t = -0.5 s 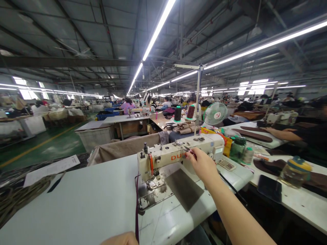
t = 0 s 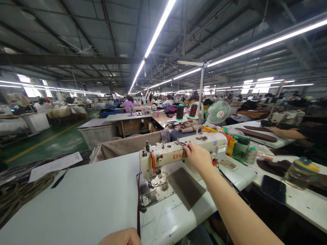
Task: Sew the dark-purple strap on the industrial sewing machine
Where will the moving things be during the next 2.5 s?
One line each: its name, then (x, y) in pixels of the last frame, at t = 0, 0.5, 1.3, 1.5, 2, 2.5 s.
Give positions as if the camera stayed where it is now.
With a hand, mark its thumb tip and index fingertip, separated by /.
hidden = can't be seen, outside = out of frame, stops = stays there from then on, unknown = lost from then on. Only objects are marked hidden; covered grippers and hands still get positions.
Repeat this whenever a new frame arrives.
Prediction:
small metal thread snips: (184, 145) (183, 158) (139, 229) (135, 235) (157, 224) hidden
round silver bobbin: hidden outside (121, 197) (120, 196) outside hidden
right hand: (186, 146)/(188, 150) (181, 160)/(181, 165) (143, 228)/(149, 237) (140, 233)/(146, 240) (147, 231)/outside outside

